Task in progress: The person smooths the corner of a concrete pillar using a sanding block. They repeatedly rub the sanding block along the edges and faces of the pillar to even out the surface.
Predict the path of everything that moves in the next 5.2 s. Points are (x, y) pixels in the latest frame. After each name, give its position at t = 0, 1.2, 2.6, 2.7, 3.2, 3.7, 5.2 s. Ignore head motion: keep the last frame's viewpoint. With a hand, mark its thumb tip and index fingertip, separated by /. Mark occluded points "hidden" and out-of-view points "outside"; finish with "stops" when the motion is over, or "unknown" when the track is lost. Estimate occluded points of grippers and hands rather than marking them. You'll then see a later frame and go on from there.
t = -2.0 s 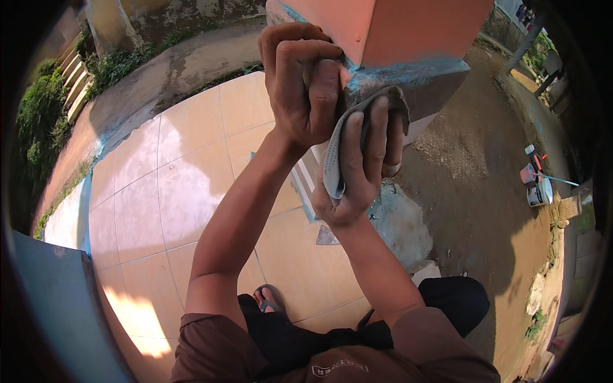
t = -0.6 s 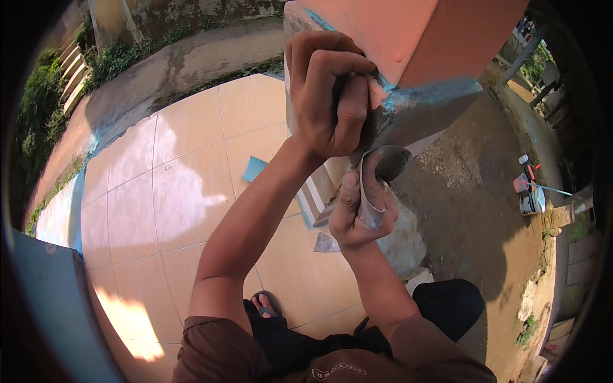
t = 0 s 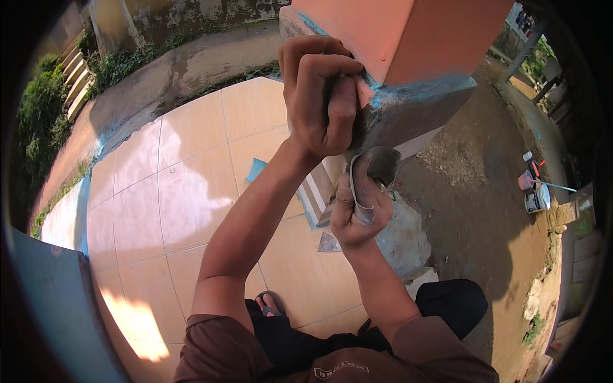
folded gray-brown sandpaper sheet: (372, 177) (374, 174) (411, 162) (415, 154) (393, 175) (417, 150) (396, 163)
left hand: (346, 85)/(352, 64) (333, 80)/(343, 59) (340, 83)/(355, 61) (340, 78)/(353, 56) (346, 82)/(356, 63) (354, 77)/(357, 64) (338, 78)/(349, 59)
right hand: (347, 173)/(361, 145) (333, 174)/(351, 142) (368, 147)/(380, 136) (374, 142)/(384, 131) (364, 156)/(375, 142) (377, 133)/(388, 121) (361, 141)/(374, 130)

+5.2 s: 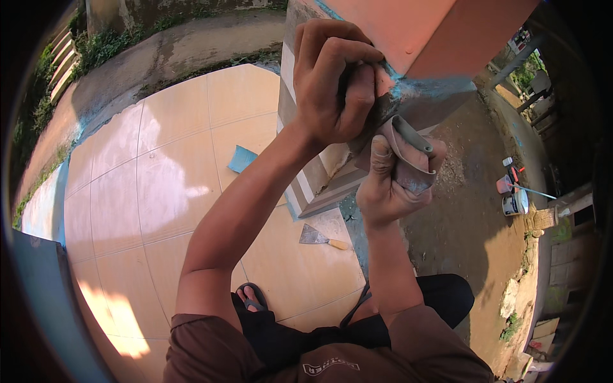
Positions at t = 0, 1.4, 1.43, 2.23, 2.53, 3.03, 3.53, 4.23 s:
folded gray-brown sandpaper sheet: (406, 156) (414, 156) (416, 150) (439, 131) (436, 129) (394, 165) (417, 155) (398, 169)
left hand: (357, 66)/(370, 50) (356, 74)/(370, 56) (356, 73)/(369, 55) (352, 67)/(368, 49) (354, 69)/(369, 49) (354, 67)/(370, 52) (372, 70)/(381, 58) (372, 73)/(379, 61)
right hand: (373, 132)/(387, 123) (382, 134)/(394, 124) (387, 129)/(400, 119) (401, 112)/(421, 101) (390, 115)/(406, 105) (362, 148)/(375, 139) (386, 135)/(395, 124) (375, 152)/(380, 143)

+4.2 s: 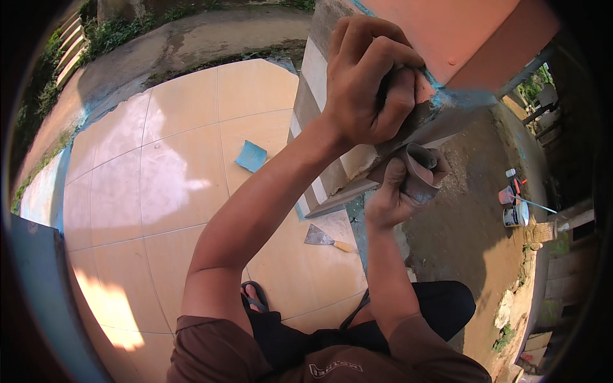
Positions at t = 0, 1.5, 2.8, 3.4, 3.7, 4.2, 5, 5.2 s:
folded gray-brown sandpaper sheet: (418, 173) (442, 141) (457, 138) (428, 162) (475, 141) (426, 171) (447, 123) (444, 119)
left hand: (401, 76)/(410, 65) (381, 68)/(396, 50) (384, 69)/(396, 53) (383, 69)/(399, 53) (380, 72)/(394, 54) (397, 112)/(370, 47) (410, 112)/(371, 45) (398, 100)/(363, 43)
right hand: (396, 155)/(401, 146) (397, 128)/(410, 123) (421, 121)/(425, 110) (412, 140)/(415, 124) (481, 128)/(475, 126) (414, 158)/(423, 154) (413, 126)/(447, 106) (410, 127)/(443, 101)

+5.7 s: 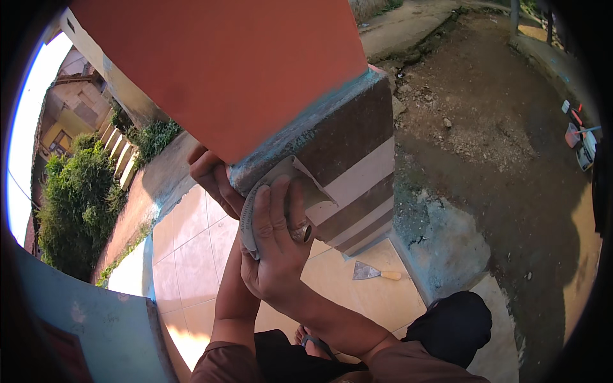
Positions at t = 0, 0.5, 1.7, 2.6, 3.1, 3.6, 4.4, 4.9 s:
folded gray-brown sandpaper sheet: (280, 196) (285, 186) (277, 186) (362, 125) (395, 119) (349, 143) (387, 123) (312, 172)
left hand: (227, 179)/(224, 145) (224, 167)/(228, 148) (228, 157)/(233, 142) (224, 163)/(228, 146) (227, 161)/(230, 144) (231, 154)/(231, 146) (227, 154)/(230, 145) (229, 158)/(229, 146)
right hand: (251, 223)/(273, 177) (255, 207)/(283, 162) (257, 209)/(279, 161) (318, 150)/(344, 105) (342, 141)/(370, 103) (301, 169)/(330, 122) (329, 149)/(357, 107) (283, 206)/(295, 163)

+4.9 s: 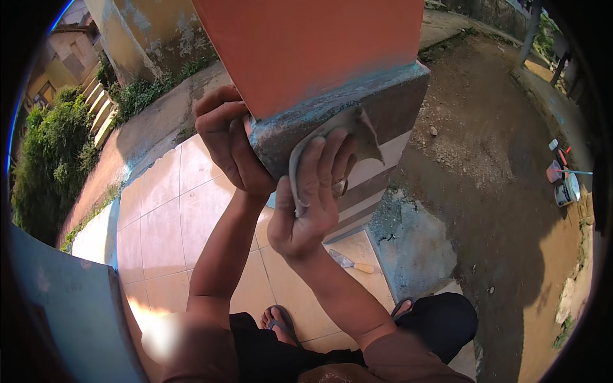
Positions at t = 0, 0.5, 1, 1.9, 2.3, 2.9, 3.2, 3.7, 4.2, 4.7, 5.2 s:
folded gray-brown sandpaper sheet: (333, 148) (291, 174) (345, 136) (389, 116) (419, 113) (290, 183) (406, 137) (326, 175) (308, 187) (383, 156) (416, 132)
left hand: (241, 116)/(244, 102) (250, 122)/(245, 104) (262, 126)/(248, 90) (258, 147)/(235, 80) (261, 158)/(235, 81) (252, 157)/(234, 82) (252, 158)/(236, 90) (244, 155)/(235, 97) (230, 158)/(237, 114) (233, 147)/(231, 109) (227, 156)/(250, 126)
right hand: (293, 180)/(316, 136) (272, 199)/(287, 149) (296, 170)/(328, 123) (326, 138)/(364, 96) (360, 127)/(388, 92) (273, 202)/(297, 157) (358, 148)/(384, 122) (294, 200)/(322, 162) (278, 209)/(304, 171) (353, 165)/(380, 135) (375, 144)/(402, 116)

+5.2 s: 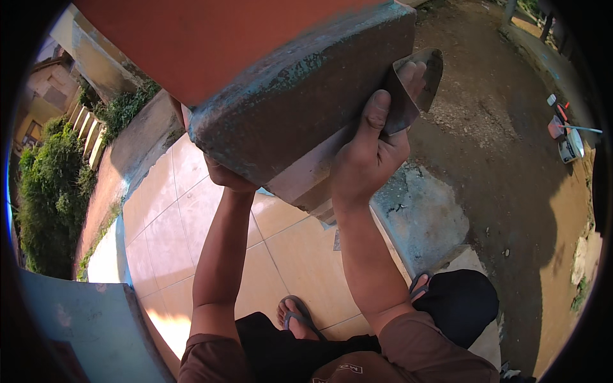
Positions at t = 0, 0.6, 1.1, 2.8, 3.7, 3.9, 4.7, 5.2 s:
folded gray-brown sandpaper sheet: (410, 91) (357, 155) (338, 170) (304, 188) (293, 175) (363, 103) (357, 105) (364, 98)
right hand: (361, 112)/(391, 75) (329, 160)/(358, 121) (313, 188)/(338, 148) (273, 210)/(301, 167) (254, 203)/(290, 150) (285, 147)/(335, 90) (283, 154)/(328, 94) (292, 141)/(344, 87)

